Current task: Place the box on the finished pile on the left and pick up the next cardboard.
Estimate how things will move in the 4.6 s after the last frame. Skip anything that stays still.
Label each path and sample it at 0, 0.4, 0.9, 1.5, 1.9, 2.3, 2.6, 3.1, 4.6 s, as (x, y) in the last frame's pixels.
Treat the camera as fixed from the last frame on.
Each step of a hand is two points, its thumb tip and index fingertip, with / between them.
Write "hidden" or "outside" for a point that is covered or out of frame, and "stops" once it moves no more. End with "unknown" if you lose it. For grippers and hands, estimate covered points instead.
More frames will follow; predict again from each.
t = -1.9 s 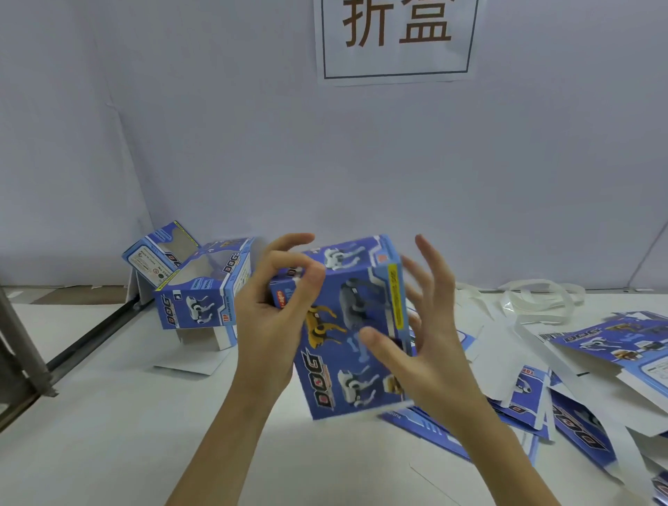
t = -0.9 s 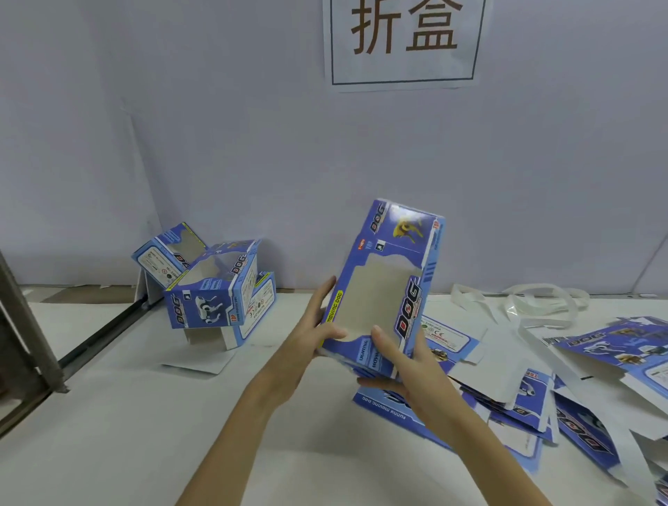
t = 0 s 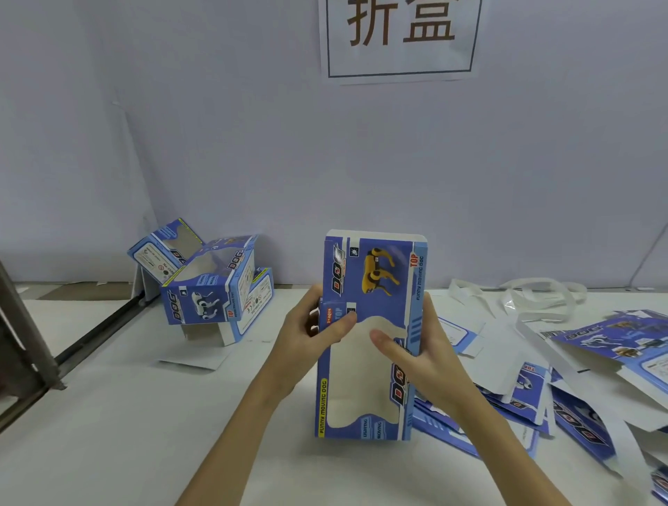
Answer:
blue robot dog toy box: (371, 339) (355, 318) (348, 329) (371, 356) (371, 358) (370, 362) (371, 362) (368, 370) (346, 295)
left hand: (352, 313)/(347, 286) (320, 285)/(318, 253) (339, 292)/(313, 263) (343, 295)/(331, 298) (344, 289)/(332, 297) (346, 291)/(333, 273) (349, 295)/(343, 298) (333, 275)/(339, 282) (320, 296)/(314, 291)
right hand: (379, 331)/(400, 280) (348, 339)/(381, 281) (390, 312)/(414, 265) (396, 315)/(405, 298) (394, 317)/(403, 300) (391, 315)/(407, 275) (391, 321)/(396, 299) (408, 293)/(391, 289) (376, 321)/(402, 287)

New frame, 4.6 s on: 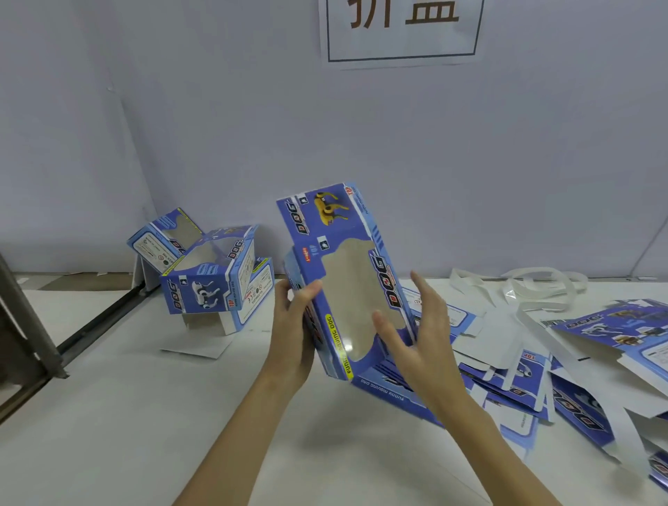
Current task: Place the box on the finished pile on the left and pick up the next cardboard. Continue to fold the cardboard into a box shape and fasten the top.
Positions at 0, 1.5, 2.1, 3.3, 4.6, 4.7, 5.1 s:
blue robot dog toy box: (347, 284) (111, 285) stops
blue robot dog toy box: (433, 329) (407, 327) (358, 236) (368, 303) (392, 290) (390, 289) (379, 280)
left hand: (321, 284)/(314, 280) (286, 306)/(317, 316) (324, 302)/(317, 297) (372, 352)/(323, 282) (357, 306)/(356, 276) (356, 306)/(360, 279) (368, 315)/(365, 293)
right hand: (377, 309)/(403, 276) (351, 341)/(379, 314) (397, 236)/(396, 239) (415, 306)/(401, 304) (385, 300)/(391, 287) (386, 305)/(396, 287) (406, 292)/(405, 279)

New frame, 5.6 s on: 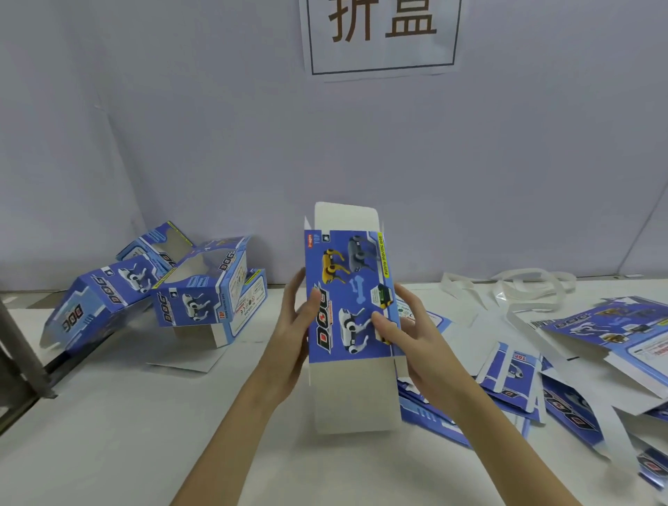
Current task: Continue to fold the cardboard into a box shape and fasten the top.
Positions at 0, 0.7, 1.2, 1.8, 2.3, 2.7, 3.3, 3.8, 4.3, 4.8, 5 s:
blue robot dog toy box: (352, 308) (342, 318) (354, 338) (358, 336) (364, 346) (361, 351) (360, 359) (359, 366) (360, 365) (359, 367) (351, 368)
left hand: (330, 292)/(320, 274) (326, 285)/(289, 240) (333, 294)/(301, 245) (335, 294)/(322, 266) (340, 296)/(319, 256) (336, 295)/(316, 253) (336, 294)/(333, 267) (335, 296)/(332, 293) (333, 284)/(331, 274) (337, 289)/(334, 289) (313, 269)/(339, 283)
right hand: (377, 312)/(385, 283) (371, 316)/(382, 260) (383, 302)/(403, 247) (398, 302)/(405, 251) (392, 293)/(414, 241) (393, 299)/(400, 258) (399, 296)/(396, 265) (395, 302)/(391, 290) (392, 299)/(395, 274) (392, 303)/(393, 286) (378, 304)/(387, 282)

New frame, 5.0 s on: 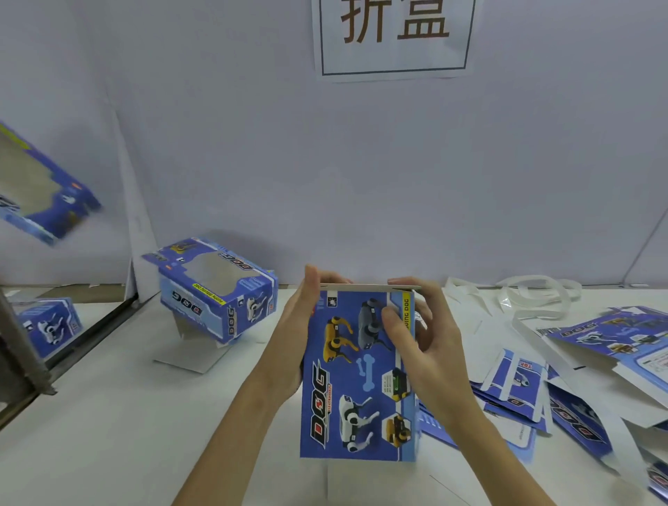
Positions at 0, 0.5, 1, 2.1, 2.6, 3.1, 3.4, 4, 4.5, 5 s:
blue robot dog toy box: (359, 372) (366, 375) (366, 373) (375, 338) (400, 323) (399, 338) (385, 297) (358, 317) (367, 352) (372, 367)
left hand: (324, 271)/(348, 286) (347, 283)/(349, 282) (345, 280)/(347, 283) (378, 309)/(346, 244) (350, 353)/(395, 311) (374, 369)/(358, 305) (375, 307)/(333, 250) (319, 265)/(323, 254) (336, 261)/(335, 248) (333, 270)/(342, 267)
right hand: (387, 308)/(396, 286) (415, 290)/(399, 289) (405, 289)/(394, 288) (443, 271)/(422, 263) unknown

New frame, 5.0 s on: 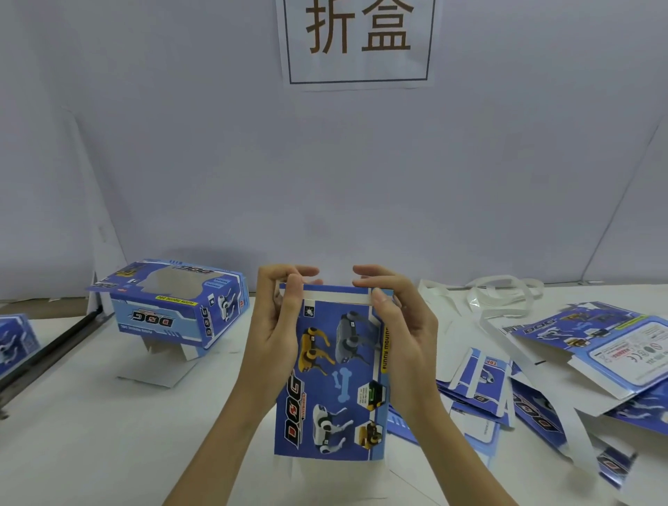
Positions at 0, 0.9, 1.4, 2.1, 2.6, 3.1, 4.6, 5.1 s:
blue robot dog toy box: (334, 372) (333, 375) (313, 336) (347, 342) (333, 328) (332, 342) (333, 339) (334, 357)
left hand: (294, 277)/(304, 274) (323, 296)/(313, 294) (283, 278)/(275, 250) (311, 369)/(330, 315) (322, 326)/(288, 276) (316, 317)/(295, 281) (319, 302)/(275, 265) (324, 321)/(302, 286)
right hand: (382, 288)/(363, 284) (383, 283)/(359, 292) (348, 303)/(347, 277) (368, 326)/(354, 332) (344, 323)/(369, 278) (341, 326)/(358, 290) (335, 331)/(371, 281) (367, 307)/(361, 289)

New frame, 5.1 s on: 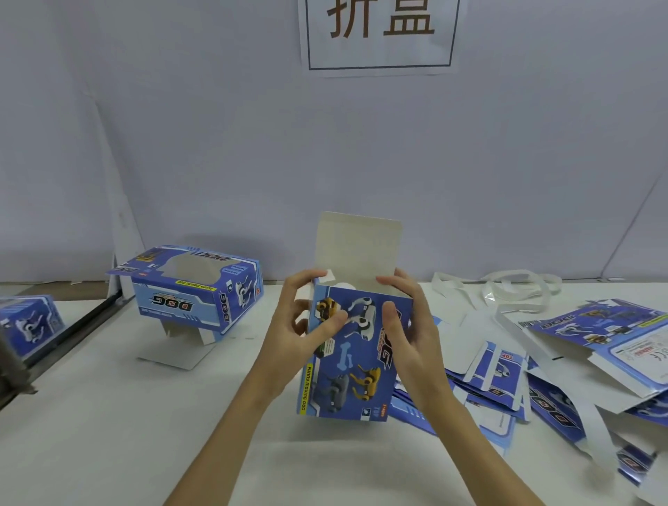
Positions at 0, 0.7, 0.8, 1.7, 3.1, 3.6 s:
blue robot dog toy box: (353, 344) (340, 355) (340, 357) (352, 359) (354, 297) (345, 279)
left hand: (343, 309)/(321, 274) (307, 287)/(316, 287) (305, 283)/(315, 292) (342, 293)/(337, 278) (334, 299)/(316, 268) (314, 285)/(303, 258)
right hand: (387, 295)/(380, 278) (369, 308)/(369, 290) (361, 313)/(366, 292) (394, 290)/(384, 282) (384, 301)/(406, 267) (367, 312)/(390, 269)

